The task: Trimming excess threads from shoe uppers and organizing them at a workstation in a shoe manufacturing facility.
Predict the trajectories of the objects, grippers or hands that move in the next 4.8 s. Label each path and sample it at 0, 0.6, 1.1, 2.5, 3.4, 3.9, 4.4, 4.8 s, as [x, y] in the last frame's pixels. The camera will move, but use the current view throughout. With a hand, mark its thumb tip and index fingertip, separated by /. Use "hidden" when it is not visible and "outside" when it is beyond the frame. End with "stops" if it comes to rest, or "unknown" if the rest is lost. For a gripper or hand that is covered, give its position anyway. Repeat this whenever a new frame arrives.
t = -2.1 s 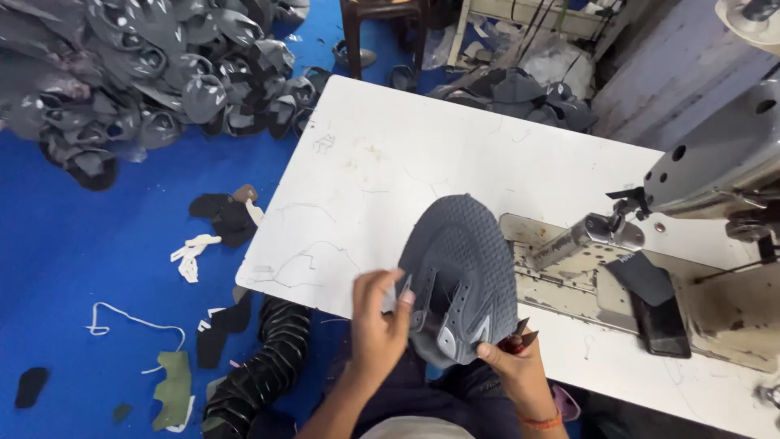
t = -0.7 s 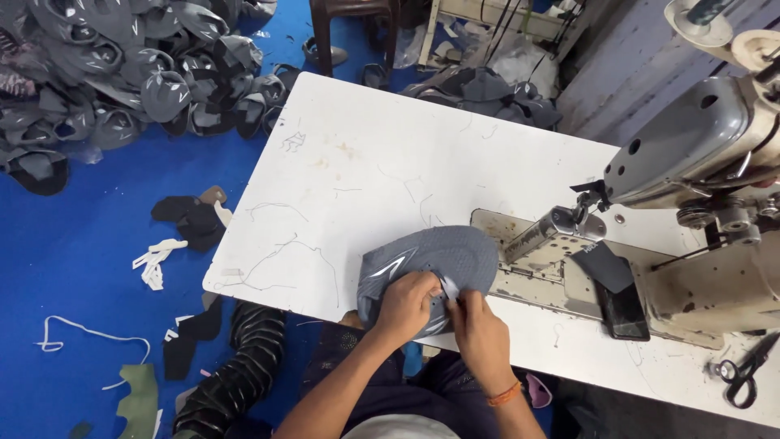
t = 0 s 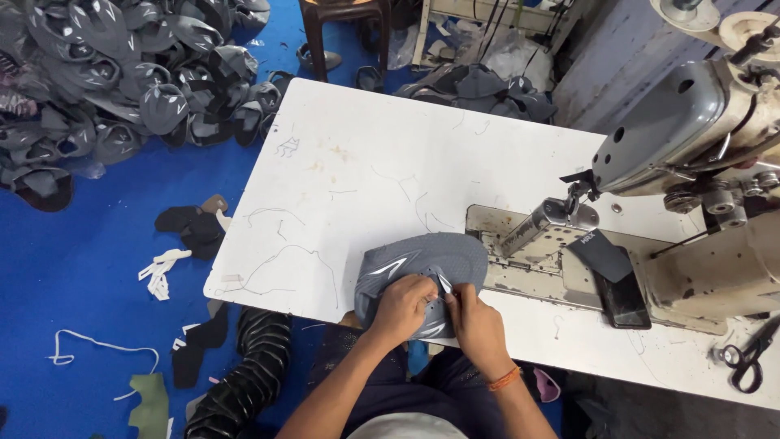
grey knit shoe upper: [420, 276] [415, 285] [414, 284] [432, 292] [422, 286] [403, 290] [413, 273] [418, 268]
red-handled thread snips: [445, 285] [438, 287] [457, 301] hidden [445, 368] [435, 359] [407, 313] [403, 312]
left hand: [420, 296]/[430, 295] [394, 288]/[396, 290] [351, 301]/[349, 289] [411, 311]/[406, 309] [409, 299]/[394, 276] [371, 282]/[369, 286] [380, 290]/[376, 295] [388, 295]/[384, 299]
right hand: [449, 297]/[459, 292] [445, 298]/[451, 291] [438, 305]/[457, 289] [425, 366]/[447, 343] [422, 368]/[435, 341] [422, 375]/[429, 341] [408, 330]/[420, 303] [406, 327]/[418, 300]

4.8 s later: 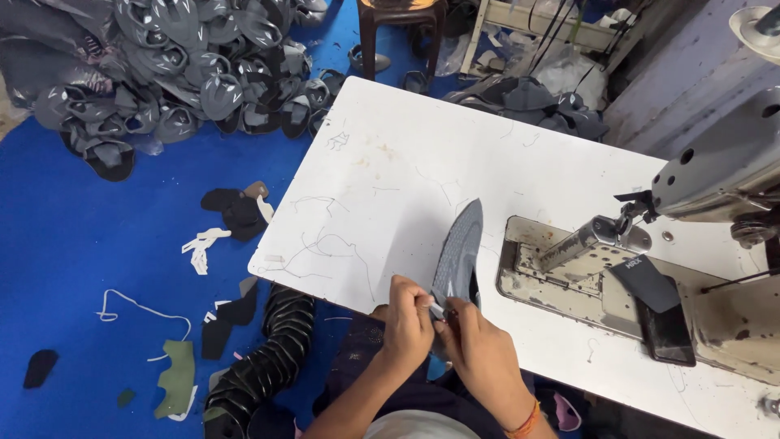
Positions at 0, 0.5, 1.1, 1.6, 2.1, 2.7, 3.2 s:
grey knit shoe upper: [458, 271] [432, 284] [430, 296] [427, 308] hidden hidden hidden
red-handled thread snips: [439, 311] [469, 316] hidden hidden [509, 315] [509, 326] [491, 290]
left hand: [425, 293]/[421, 295] [394, 271]/[395, 278] [400, 272]/[397, 272] [390, 289]/[386, 289] [329, 196]/[330, 193] [429, 283]/[428, 279] [436, 241]/[426, 247]
right hand: [440, 326]/[454, 302] [468, 330]/[470, 317] unknown

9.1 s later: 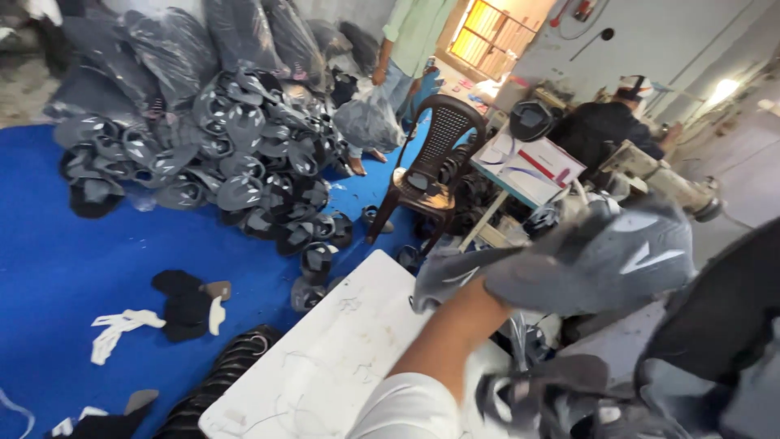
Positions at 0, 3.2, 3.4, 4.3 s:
bunch of grey shoe uppers: hidden [488, 398] [481, 396] [475, 422]

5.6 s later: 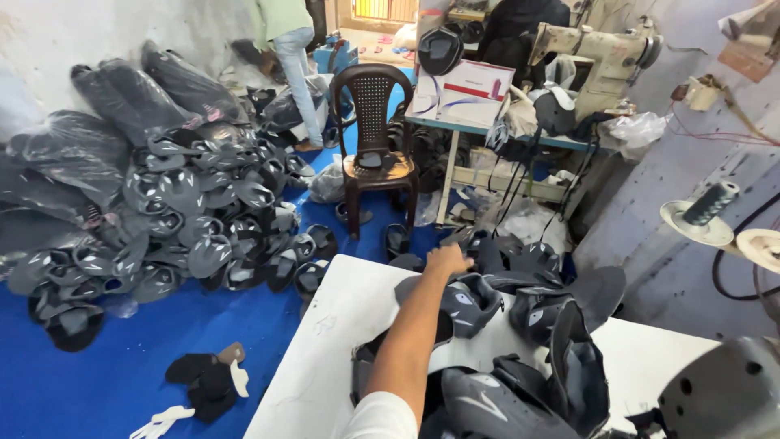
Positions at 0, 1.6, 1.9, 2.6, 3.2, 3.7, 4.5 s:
red-handled thread snips: hidden hidden hidden hidden [504, 390] [503, 415] [467, 425]
bunch of grey shoe uppers: [500, 354] [516, 300] [498, 388] [444, 389] [452, 387] [447, 387] [451, 401]
left hand: [474, 261]/[455, 245] [569, 160]/[555, 156] [460, 252]/[439, 235] [319, 376]/[321, 379] [316, 379]/[314, 363] [335, 388]/[342, 361] [339, 418]/[340, 370]

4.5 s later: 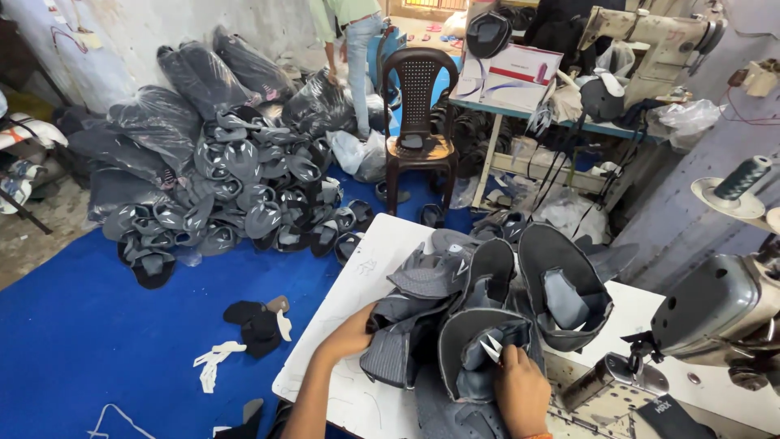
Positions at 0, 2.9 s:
bunch of grey shoe uppers: [481, 329] [552, 230]
left hand: [386, 332]/[387, 297] [651, 15]/[633, 12]

